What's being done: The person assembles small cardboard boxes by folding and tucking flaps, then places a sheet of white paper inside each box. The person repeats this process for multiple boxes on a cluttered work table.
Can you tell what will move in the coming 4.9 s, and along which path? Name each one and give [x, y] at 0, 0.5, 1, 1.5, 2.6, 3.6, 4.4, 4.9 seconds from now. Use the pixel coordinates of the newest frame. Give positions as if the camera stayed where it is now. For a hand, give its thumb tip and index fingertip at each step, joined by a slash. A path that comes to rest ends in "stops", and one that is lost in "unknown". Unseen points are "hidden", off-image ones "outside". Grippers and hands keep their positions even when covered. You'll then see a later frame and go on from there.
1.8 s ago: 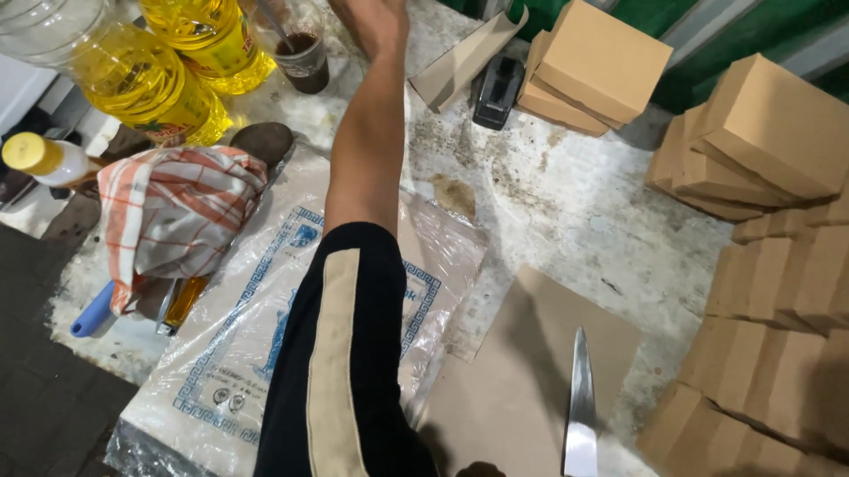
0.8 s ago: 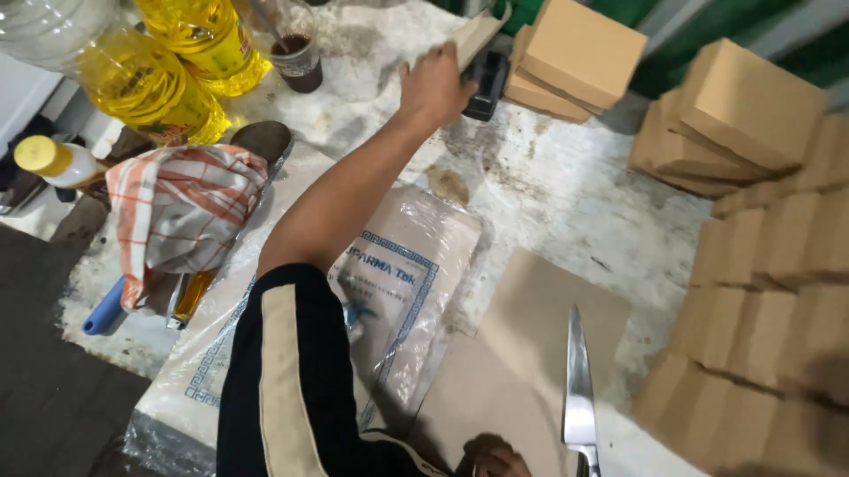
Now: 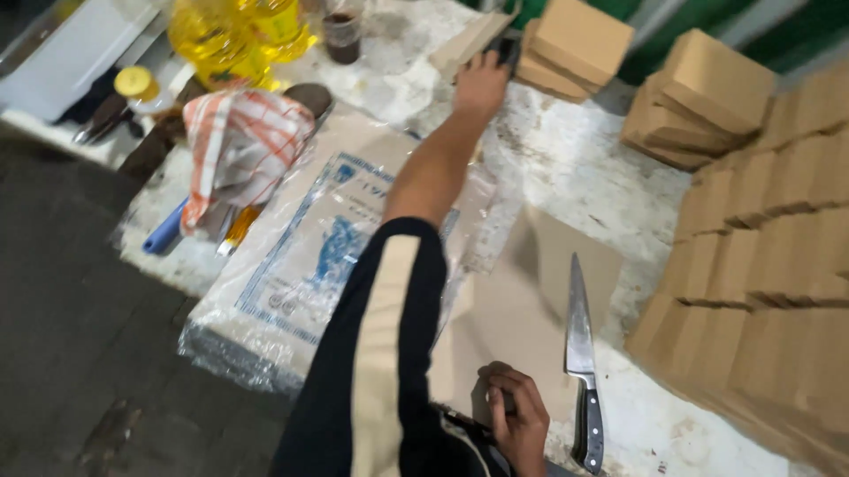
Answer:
black tape dispenser: [501, 56] [343, 137] [152, 191] stops
short stack of cardboard boxes: [573, 50] [573, 50] [573, 50] [573, 50] [573, 50] [545, 71] [436, 12] [441, 3]
left hand: [499, 81]/[506, 69] [323, 174]/[324, 168] [116, 216]/[138, 207] [392, 117]/[376, 107] [519, 193]/[506, 160] [561, 83]/[495, 46] [465, 36]/outside [476, 18]/outside
right hand: [497, 388]/[492, 381] [494, 388]/[490, 382] [492, 390]/[487, 385] [486, 389]/[482, 381] [487, 393]/[483, 387] [495, 396]/[484, 387] [481, 380]/[473, 382] [480, 385]/[474, 388]

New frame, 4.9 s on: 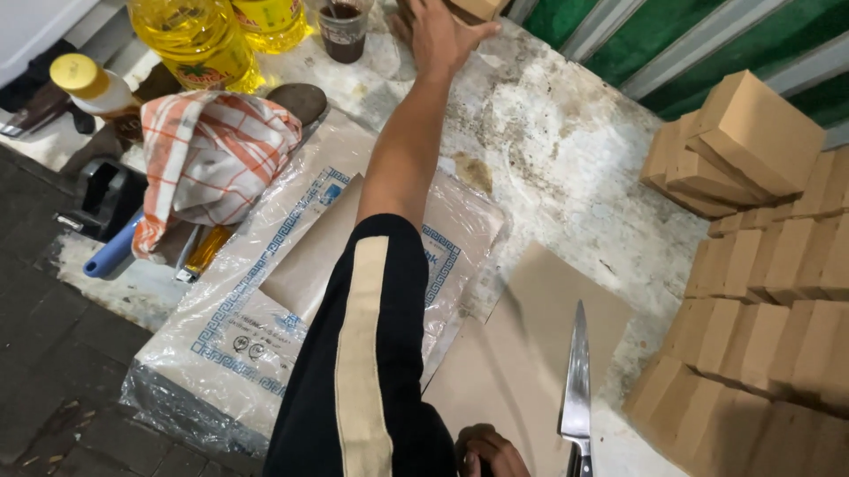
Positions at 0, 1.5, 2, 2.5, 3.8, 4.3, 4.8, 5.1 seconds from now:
short stack of cardboard boxes: [464, 8] [455, 34] stops
orange and white checked cloth: [212, 159] [212, 159] [212, 159] [246, 153] [331, 77] [328, 74] [326, 70] [319, 66]
right hand: [470, 448]/[463, 447] [473, 465]/[467, 455] [471, 456]/[468, 450] [470, 467]/[466, 460] [475, 458]/[468, 449] stops

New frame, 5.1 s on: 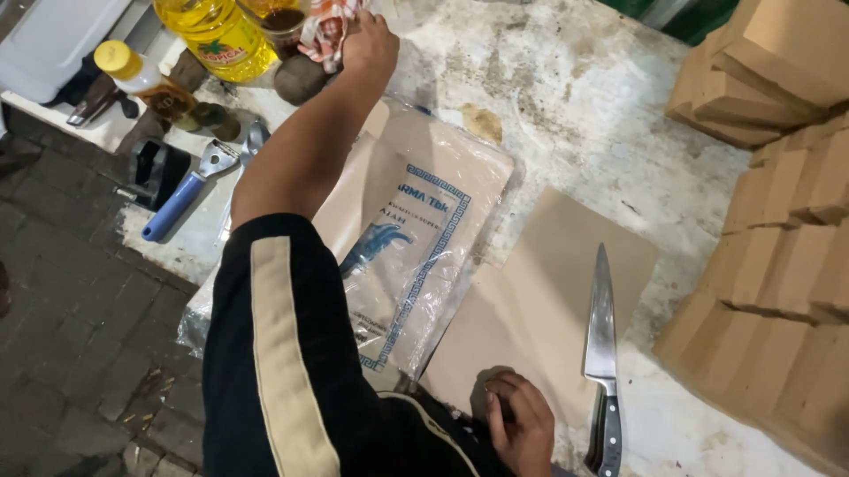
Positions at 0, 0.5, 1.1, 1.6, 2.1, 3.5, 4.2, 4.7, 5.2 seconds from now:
small curled paper liner: [353, 205] [353, 205] [353, 205] [353, 205] [353, 205] [543, 368] [530, 368] stops
brown cardboard box with lid: [791, 46] [791, 46] [815, 83] [576, 408] [536, 398] [558, 369] [552, 361] stops
left hand: [378, 50]/[381, 30] [497, 51]/[491, 42] [694, 69]/[725, 34] [505, 388]/[521, 376] [530, 263]/[516, 254] [517, 393]/[520, 380] [501, 386]/[486, 367] [498, 401]/[515, 365] [509, 311]/[537, 263]
right hand: [494, 393]/[488, 388] [493, 392]/[490, 385] [508, 402]/[504, 398] [545, 429]/[631, 377] [546, 431]/[601, 387] [556, 415]/[561, 414] [538, 423]/[560, 415] [531, 423]/[557, 404] [558, 435]/[568, 436]

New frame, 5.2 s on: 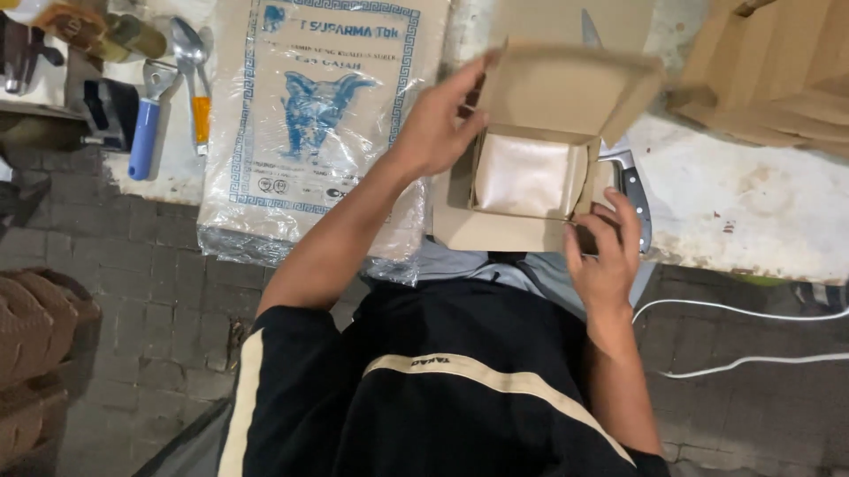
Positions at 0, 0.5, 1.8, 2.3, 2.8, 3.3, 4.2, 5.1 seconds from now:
brown cardboard box with lid: [537, 152] [536, 173] hidden hidden hidden hidden hidden hidden
black-handled chef's knife: [614, 146] [614, 146] [614, 146] [614, 146] [614, 146] [599, 132] [656, 137] [656, 137]
brown wrapping paper sheet: [491, 231] [491, 231] [491, 231] [491, 231] [491, 231] [491, 231] [533, 169] [534, 147]
left hand: [486, 117]/[496, 45] [478, 211]/[498, 179] unknown
right hand: [571, 223]/[580, 218] [570, 218]/[620, 194] [549, 204]/[563, 190] [539, 198]/[550, 190] [537, 187]/[543, 186] [598, 209]/[621, 178] [571, 241]/[615, 196] [539, 221]/[543, 206]

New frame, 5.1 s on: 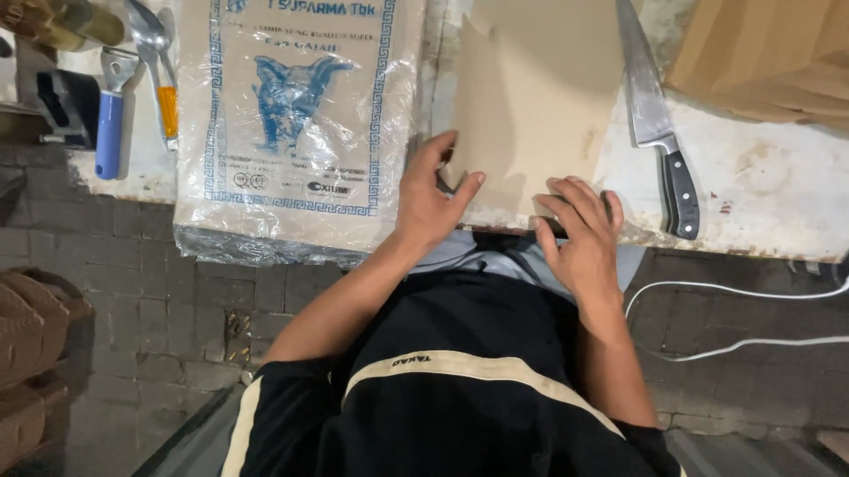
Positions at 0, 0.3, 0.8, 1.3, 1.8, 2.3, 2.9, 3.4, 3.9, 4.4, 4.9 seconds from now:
brown wrapping paper sheet: [528, 139] [543, 131] [541, 132] [544, 135] stops
left hand: [484, 176]/[458, 137] [526, 217]/[529, 177] [528, 209]/[544, 177] [530, 215]/[553, 190] [531, 215]/[554, 187] [531, 213]/[553, 177] [530, 217]/[553, 171] [531, 221]/[557, 175] [541, 178]/[548, 118] [526, 142]/[554, 104] [543, 150]/[555, 81]
right hand: [535, 216]/[539, 199] [534, 218]/[542, 201] [540, 217]/[571, 191] [560, 215]/[577, 182] [543, 205]/[570, 176] [544, 206]/[558, 185] [549, 211]/[562, 186] [547, 220]/[575, 167] [545, 222]/[560, 183] [544, 223]/[558, 193] [546, 218]/[558, 195]

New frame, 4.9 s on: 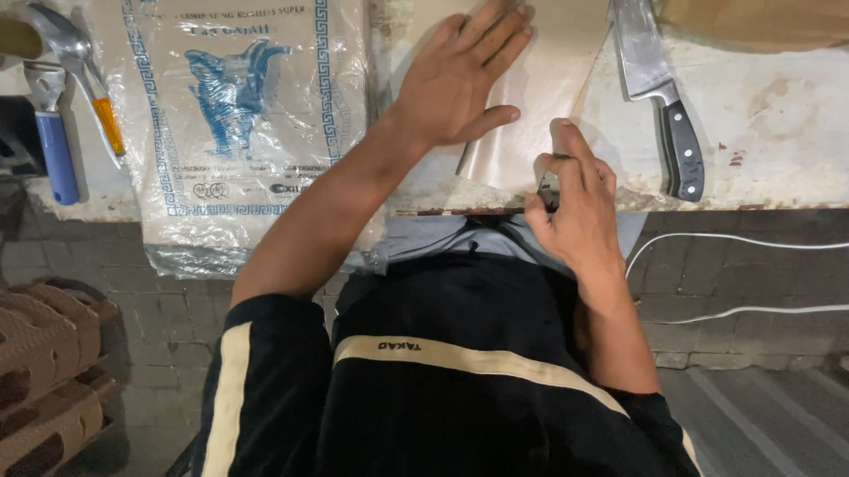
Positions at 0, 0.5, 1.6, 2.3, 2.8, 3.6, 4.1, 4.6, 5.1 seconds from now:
black-handled chef's knife: [651, 77] [651, 77] [651, 77] [658, 71] [659, 128] [541, 273] [541, 230] [540, 227] [538, 224]
brown wrapping paper sheet: [533, 95] [534, 88] [522, 111] [538, 92] [472, 116] [455, 97] [478, 138] [494, 117] [496, 108]
left hand: [525, 115]/[531, 30] [520, 126]/[535, 6] [455, 238]/[478, 176] [517, 174]/[534, 145] [377, 69]/[393, 74] outside [504, 193]/[510, 138] [501, 218]/[545, 165] [548, 183]/[562, 136]
right hand: [533, 195]/[545, 167] [549, 136]/[556, 98] [543, 70]/outside [654, 153]/[702, 105] [653, 203]/[678, 168] [566, 328]/[557, 304] [556, 292]/[553, 267] [540, 288]/[551, 252] [537, 275]/[541, 260]

